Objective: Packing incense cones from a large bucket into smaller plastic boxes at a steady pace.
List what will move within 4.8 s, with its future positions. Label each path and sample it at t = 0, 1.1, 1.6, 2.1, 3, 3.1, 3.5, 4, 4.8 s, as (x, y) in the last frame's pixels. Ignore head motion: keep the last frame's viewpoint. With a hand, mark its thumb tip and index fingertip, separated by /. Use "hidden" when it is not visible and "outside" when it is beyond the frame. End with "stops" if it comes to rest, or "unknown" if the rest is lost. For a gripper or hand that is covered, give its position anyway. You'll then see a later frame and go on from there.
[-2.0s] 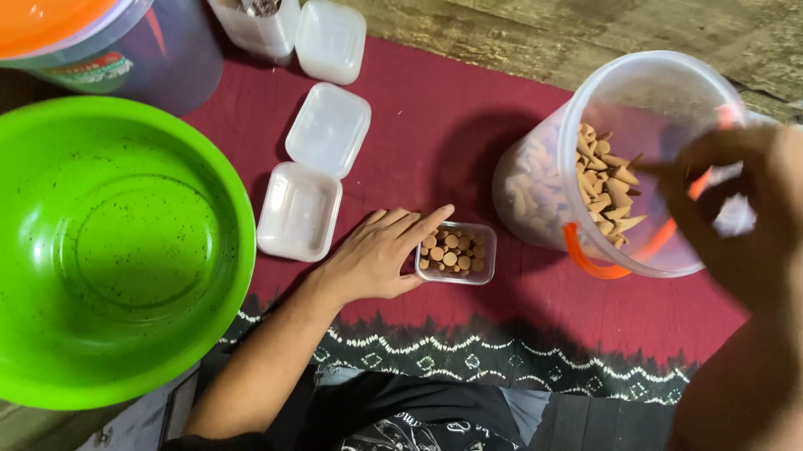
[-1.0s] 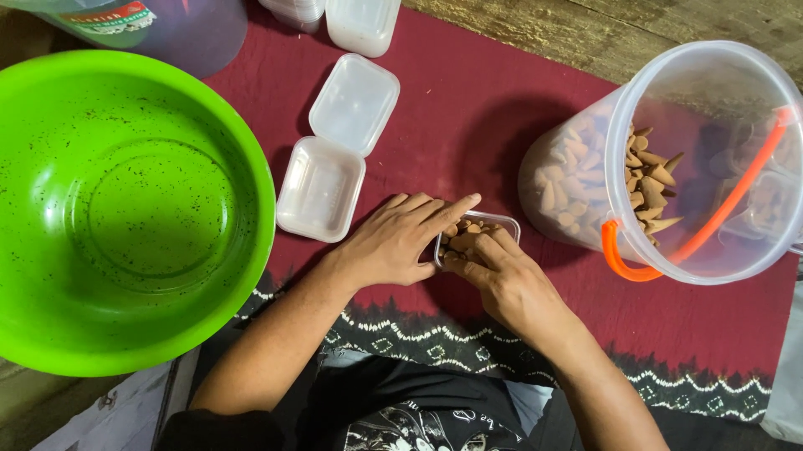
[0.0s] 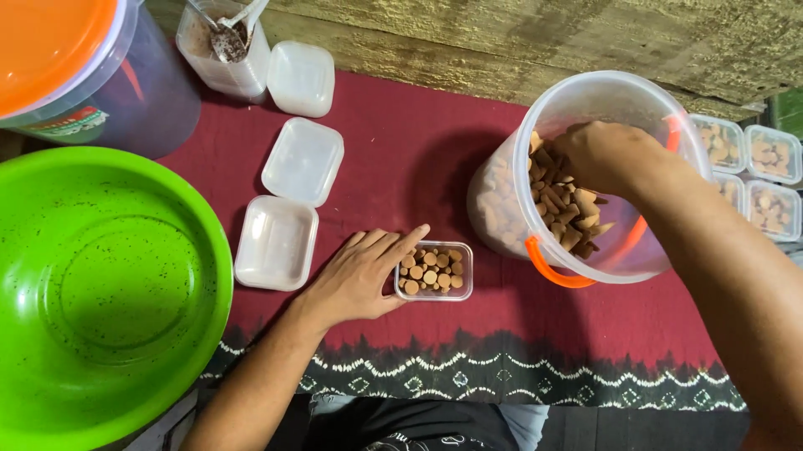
clear bucket with orange handle: (596, 179) (596, 179) (596, 179) (596, 179) (596, 179) (596, 179) (596, 179) (622, 187) (602, 184)
brown incense cone: hidden (487, 276) (432, 285) stops
left hand: (406, 302)/(423, 226) (412, 295)/(425, 228) (407, 297)/(426, 224) (405, 297)/(424, 225) (408, 298)/(424, 228) (408, 299)/(424, 227) (384, 290)/(424, 226) (461, 246)/(509, 240) (581, 165)/(572, 167)
right hand: (587, 163)/(576, 163) (523, 305)/(482, 275) (427, 297)/(437, 298) (431, 295)/(422, 289) (586, 169)/(553, 165) (585, 181)/(561, 174) (578, 188)/(553, 178) (688, 147)/(684, 141) (690, 204)/(699, 141)

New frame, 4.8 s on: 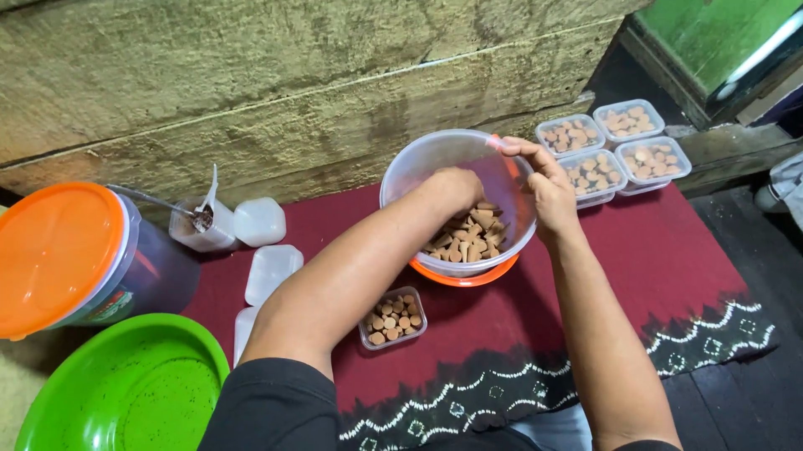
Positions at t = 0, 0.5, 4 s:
brown incense cone: hidden (384, 192) (388, 330)
left hand: (477, 194)/(474, 197) (377, 196)/(383, 181) (383, 350)/(380, 310)

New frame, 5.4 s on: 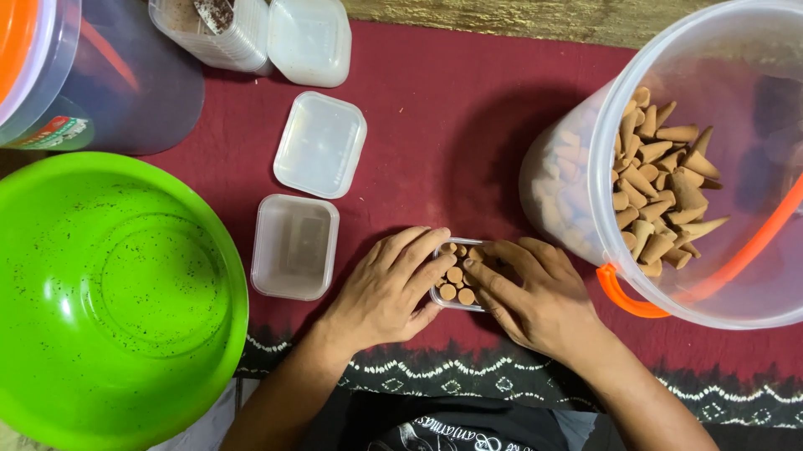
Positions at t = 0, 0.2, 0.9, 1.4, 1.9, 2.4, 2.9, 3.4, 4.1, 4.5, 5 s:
clear bucket with orange handle: (696, 169) (696, 169) (696, 169) (696, 169) (696, 169) (696, 169) (696, 169) (705, 179) (719, 179) stops
brown incense cone: hidden hidden hidden hidden hidden (741, 188) (781, 172) (625, 242) (477, 309) hidden hidden
left hand: (441, 296)/(458, 256) (441, 296)/(458, 256) (421, 282)/(431, 277) (427, 288)/(432, 283) (408, 301)/(430, 294) outside (777, 167)/(758, 167) (729, 120)/outside (437, 311)/(451, 259) (438, 313)/(446, 260) (437, 307)/(444, 266)
right hand: (487, 288)/(466, 263) (487, 293)/(470, 262) (735, 165)/(710, 141) (654, 146)/(642, 139) (711, 148)/(689, 125) (770, 189)/(774, 148) (773, 200)/(790, 164) outside (478, 314)/(472, 301) (456, 276)/(453, 278) (467, 272)/(459, 276)

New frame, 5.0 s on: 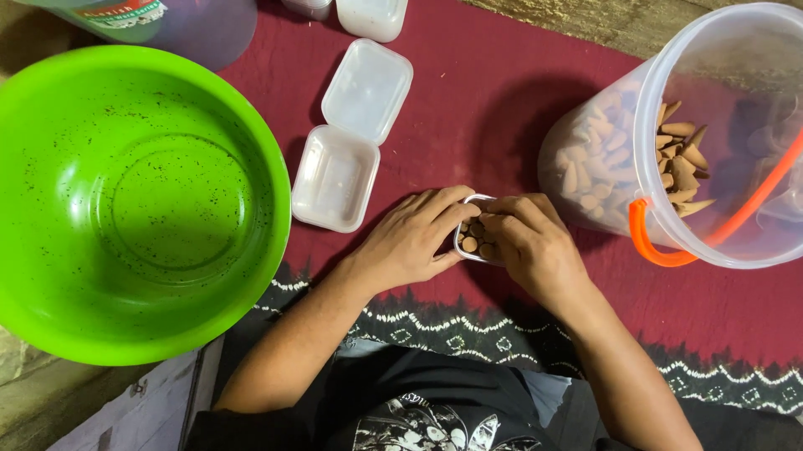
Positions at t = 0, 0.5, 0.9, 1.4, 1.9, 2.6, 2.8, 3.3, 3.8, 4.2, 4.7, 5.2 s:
brown incense cone: hidden hidden hidden hidden hidden hidden hidden hidden (763, 123) (664, 238) (520, 231) (509, 236)
left hand: (461, 254)/(477, 211) (464, 251)/(489, 218) (463, 252)/(492, 219) (464, 253)/(496, 216) (468, 270)/(501, 207) (455, 260)/(488, 196) (460, 260)/(488, 197) (458, 258)/(489, 197) (461, 258)/(492, 196) (473, 263)/(510, 220) (472, 258)/(505, 221) (466, 250)/(501, 221)
right hand: (496, 218)/(488, 222) (533, 237)/(525, 223) (516, 266)/(546, 206) (509, 264)/(517, 234) (558, 295)/(557, 275) (700, 150)/(677, 155) (685, 147)/(664, 153) (667, 157)/(659, 151) (789, 99)/(740, 107) (681, 264)/(661, 239) (519, 227)/(520, 220) (512, 236)/(512, 246)

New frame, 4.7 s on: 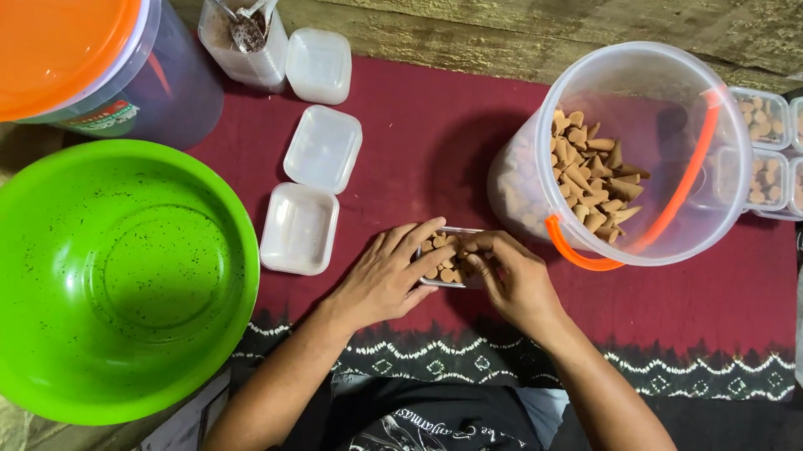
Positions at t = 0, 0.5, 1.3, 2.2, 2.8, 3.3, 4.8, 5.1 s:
left hand: (434, 285)/(456, 249) (428, 278)/(453, 249) (431, 272)/(453, 246) (439, 285)/(460, 254) (436, 278)/(452, 259) (436, 278)/(448, 259) (445, 284)/(445, 239) (442, 287)/(446, 235)
right hand: (465, 253)/(464, 247) (464, 261)/(466, 270) (463, 260)/(458, 263) (481, 260)/(474, 250) (483, 268)/(475, 263) (463, 261)/(461, 247) (492, 262)/(466, 262) (499, 271)/(488, 248)

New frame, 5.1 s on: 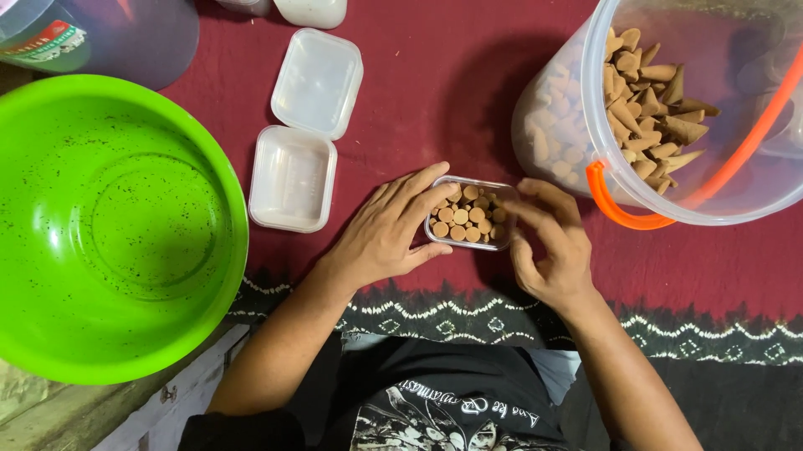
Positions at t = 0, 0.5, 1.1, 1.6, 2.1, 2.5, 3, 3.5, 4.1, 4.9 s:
clear bucket with orange handle: (685, 98) (685, 98) (685, 98) (685, 98) (685, 98) (685, 98) (685, 98) (685, 98) (685, 98) (711, 91)
small clear plastic box of incense cones: (470, 213) (464, 212) (456, 211) stops
clear plastic lid: (317, 83) (317, 83) (317, 83) (317, 83) (317, 83) (317, 83) (313, 84) (300, 38) (289, 95) (340, 113)
left hand: (452, 247)/(457, 188) (435, 243)/(450, 176) (436, 248)/(446, 237) (402, 256)/(417, 239) (276, 321)/(286, 308) (252, 89)/(240, 99) (268, 78)/(268, 80) (258, 49)/(267, 39) (284, 56)/(283, 58) (673, 64)/outside
right hand: (518, 229)/(505, 202) (478, 245)/(496, 184) (464, 236)/(454, 235) (480, 248)/(470, 231) (412, 127)/(401, 108) (348, 44)/(349, 29) (353, 36)/(357, 40) (364, 5)/outside (415, 157)/(393, 146) outside

